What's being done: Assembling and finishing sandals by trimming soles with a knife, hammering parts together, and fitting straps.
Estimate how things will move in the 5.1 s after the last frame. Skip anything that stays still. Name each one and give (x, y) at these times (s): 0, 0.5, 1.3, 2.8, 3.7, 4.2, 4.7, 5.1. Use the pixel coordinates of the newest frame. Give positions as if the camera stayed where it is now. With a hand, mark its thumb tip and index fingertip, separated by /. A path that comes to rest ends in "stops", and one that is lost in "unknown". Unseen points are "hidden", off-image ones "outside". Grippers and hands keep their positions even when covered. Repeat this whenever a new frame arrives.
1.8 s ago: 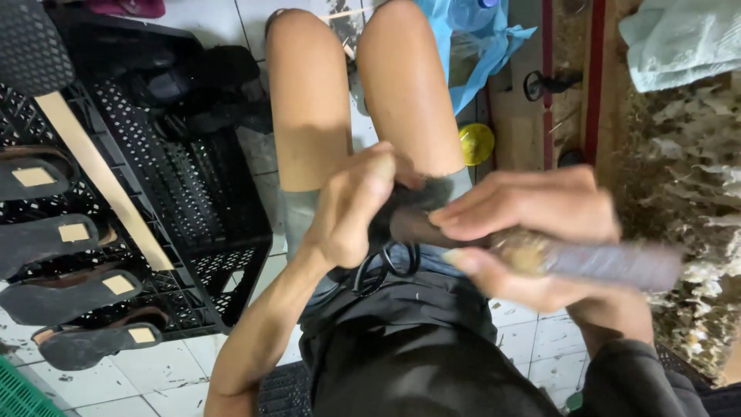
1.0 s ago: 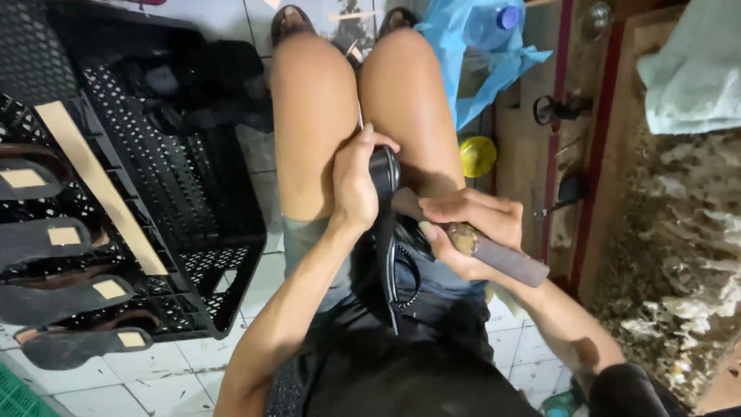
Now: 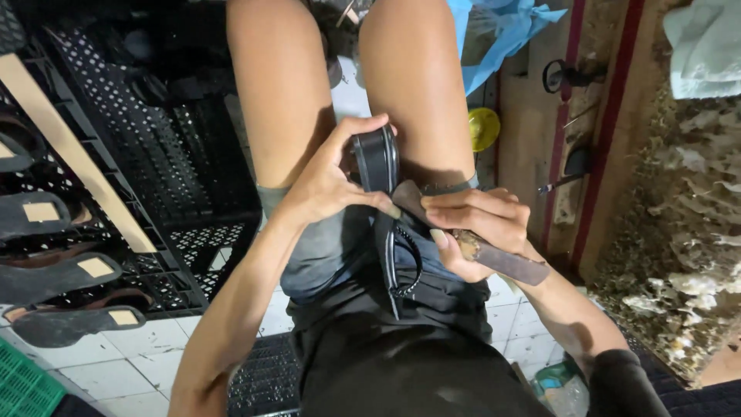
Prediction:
cobbler's hammer: (469, 244) (487, 241) (473, 258) (488, 238) (491, 219) outside hidden hidden
black strappy heeled sandal: (387, 218) (387, 221) (390, 220) (339, 141) (389, 137) (351, 128) (301, 116) (397, 119)
left hand: (390, 212)/(379, 114) (382, 224)/(375, 117) (390, 219)/(382, 115) (371, 194)/(342, 147) (402, 183)/(404, 162) (370, 233)/(335, 132) (338, 247)/(286, 140) (313, 158)/(322, 128)
right hand: (437, 233)/(425, 218) (453, 234)/(443, 221) (442, 248)/(428, 236) (447, 247)/(461, 206) (442, 201)/(442, 191) outside unknown

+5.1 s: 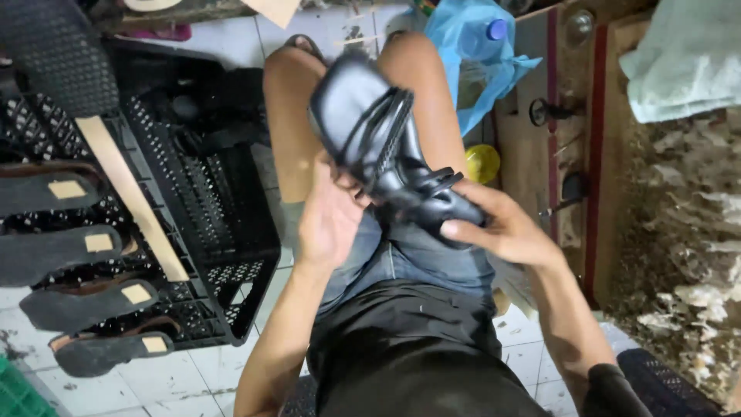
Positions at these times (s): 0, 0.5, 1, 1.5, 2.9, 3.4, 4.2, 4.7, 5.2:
black strappy heeled sandal: (388, 151) (410, 165) (380, 197) (355, 214) (398, 233) (408, 239) (406, 245) (426, 253) (390, 229)
left hand: (322, 184)/(329, 161) (390, 165)/(385, 157) (333, 210)/(312, 175) (376, 242)/(366, 223) (396, 248)/(396, 244) (411, 264)/(408, 245) (406, 243)/(401, 236) (409, 237)/(381, 240) (341, 176)/(343, 196)
right hand: (442, 231)/(439, 201) (453, 192)/(463, 177) (456, 225)/(453, 215) (435, 241)/(427, 238) (408, 247)/(432, 271) (415, 252)/(437, 248) (430, 234)/(459, 256) (436, 222)/(451, 209) (456, 202)/(425, 181)

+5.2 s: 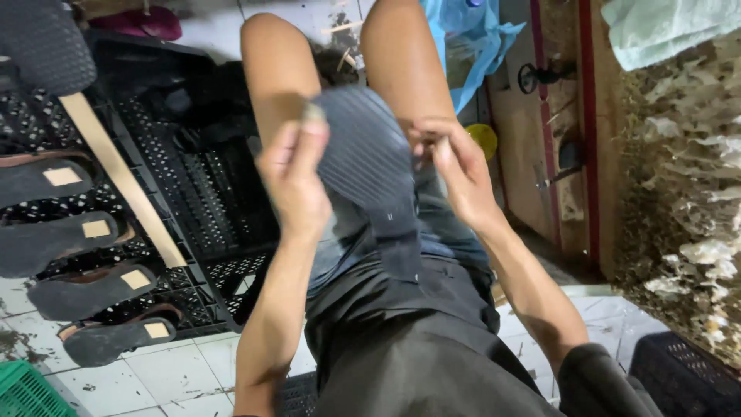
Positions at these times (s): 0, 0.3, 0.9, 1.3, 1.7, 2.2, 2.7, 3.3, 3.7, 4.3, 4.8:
black strappy heeled sandal: (373, 180) (332, 147) (380, 95) (325, 100) (324, 139) (357, 168) (323, 182) (302, 227) (315, 271) (219, 33) outside
left hand: (321, 127)/(324, 149) (244, 108)/(249, 100) (398, 205)/(406, 155) (385, 203)/(341, 130) (326, 179)/(345, 140) (330, 166)/(391, 149) (238, 175)/(279, 122) (308, 188)/(297, 141) (348, 277)/(347, 241) (295, 103)/(296, 93) (209, 45)/(198, 36)
right hand: (437, 146)/(407, 131) (433, 190)/(396, 172) (436, 172)/(416, 145) (361, 226)/(395, 171) (382, 258)/(411, 193) (389, 261)/(418, 192) (389, 257)/(397, 232) (388, 236)/(385, 221) (388, 224)/(394, 207) (308, 117)/(304, 106) outside

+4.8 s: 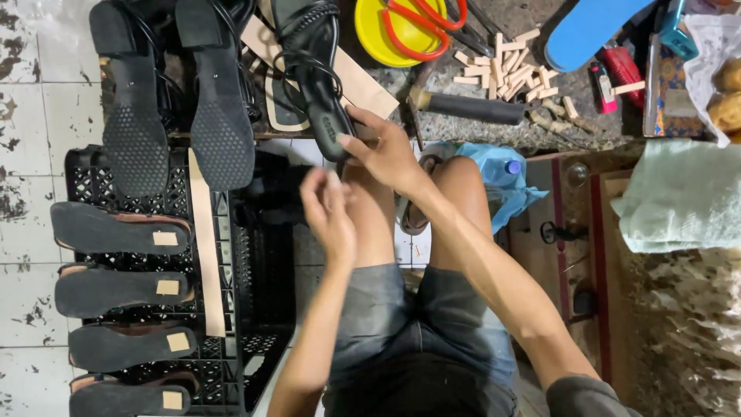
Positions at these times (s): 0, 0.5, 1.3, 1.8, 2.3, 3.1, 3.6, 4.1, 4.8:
black strappy heeled sandal: (315, 75) (323, 52) (419, 134) stops
left hand: (336, 181)/(326, 171) (327, 124)/(303, 116) (661, 253)/(656, 217) outside outside outside (739, 317)/outside (739, 319)/outside (731, 313)/outside
right hand: (342, 136)/(347, 110) (346, 147)/(343, 119) (726, 314)/(723, 248) outside outside outside outside outside outside

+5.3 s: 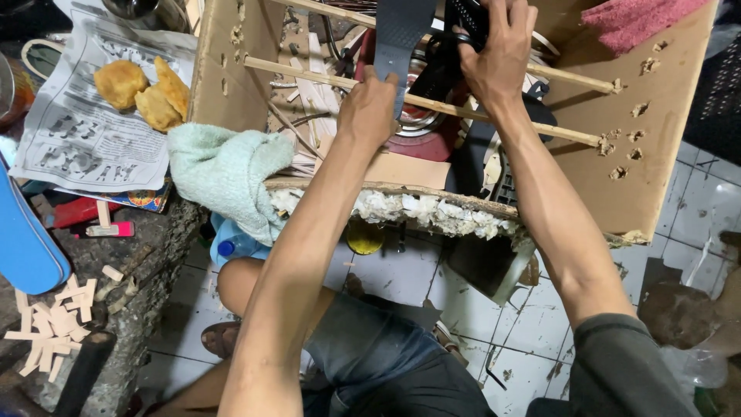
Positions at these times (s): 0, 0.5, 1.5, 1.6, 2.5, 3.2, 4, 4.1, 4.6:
cobbler's hammer: (86, 375) (86, 375) (86, 375) (86, 375) (86, 375) (86, 375) (86, 375) (68, 381) (243, 396)
black strappy sandal with pink underside: (447, 52) (484, 29) (458, 70) (455, 69) (451, 68) (320, 280) outside outside outside
loose black rubber outsole: (401, 37) (399, 33) (401, 36) (401, 38) (400, 34) (358, 107) hidden hidden hidden
left hand: (377, 117)/(389, 85) (392, 127)/(388, 81) (398, 127)/(390, 84) (395, 127)/(390, 84) (395, 126)/(386, 79) (348, 288)/(321, 258) outside/(231, 415) outside outside/(228, 409)
right hand: (473, 43)/outside outside (462, 43)/(459, 63) (461, 42)/(454, 61) (458, 42)/(447, 64) (318, 222)/(296, 203) (89, 380)/(39, 388) (76, 390)/(38, 392) outside/(228, 396)

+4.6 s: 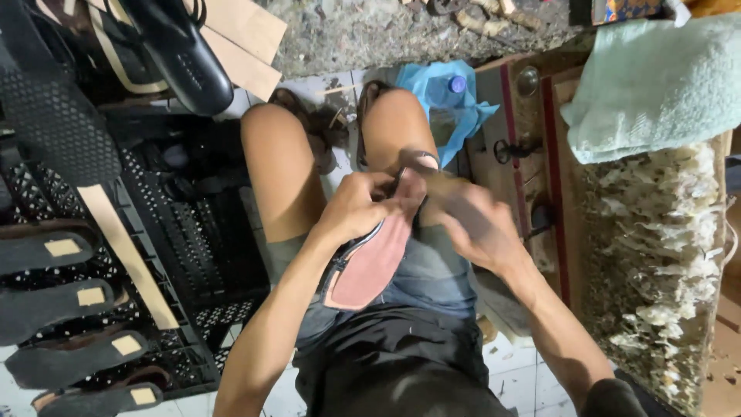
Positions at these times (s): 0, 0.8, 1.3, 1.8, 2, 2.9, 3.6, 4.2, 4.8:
cobbler's hammer: (440, 203) (503, 178) (514, 210) (520, 222) (528, 210) (500, 222) (459, 255) (404, 138) (348, 35)
black strappy sandal with pink underside: (376, 243) (407, 236) (408, 239) (380, 222) (344, 202) (363, 204) (360, 201) (347, 206) (355, 203)
left hand: (414, 204)/(405, 193) (409, 210)/(399, 210) (406, 214)/(394, 208) (368, 214)/(346, 186) (326, 213)/(308, 197) (334, 216)/(318, 209) (335, 213)/(320, 205) (337, 208)/(317, 195) (322, 208)/(317, 193)
right hand: (446, 210)/(445, 192) (480, 196)/(476, 223) (492, 221)/(470, 254) (496, 242)/(484, 256) (522, 231)/(503, 235) (491, 243)/(477, 260) (445, 277)/(443, 294) (403, 171)/(415, 143) unknown

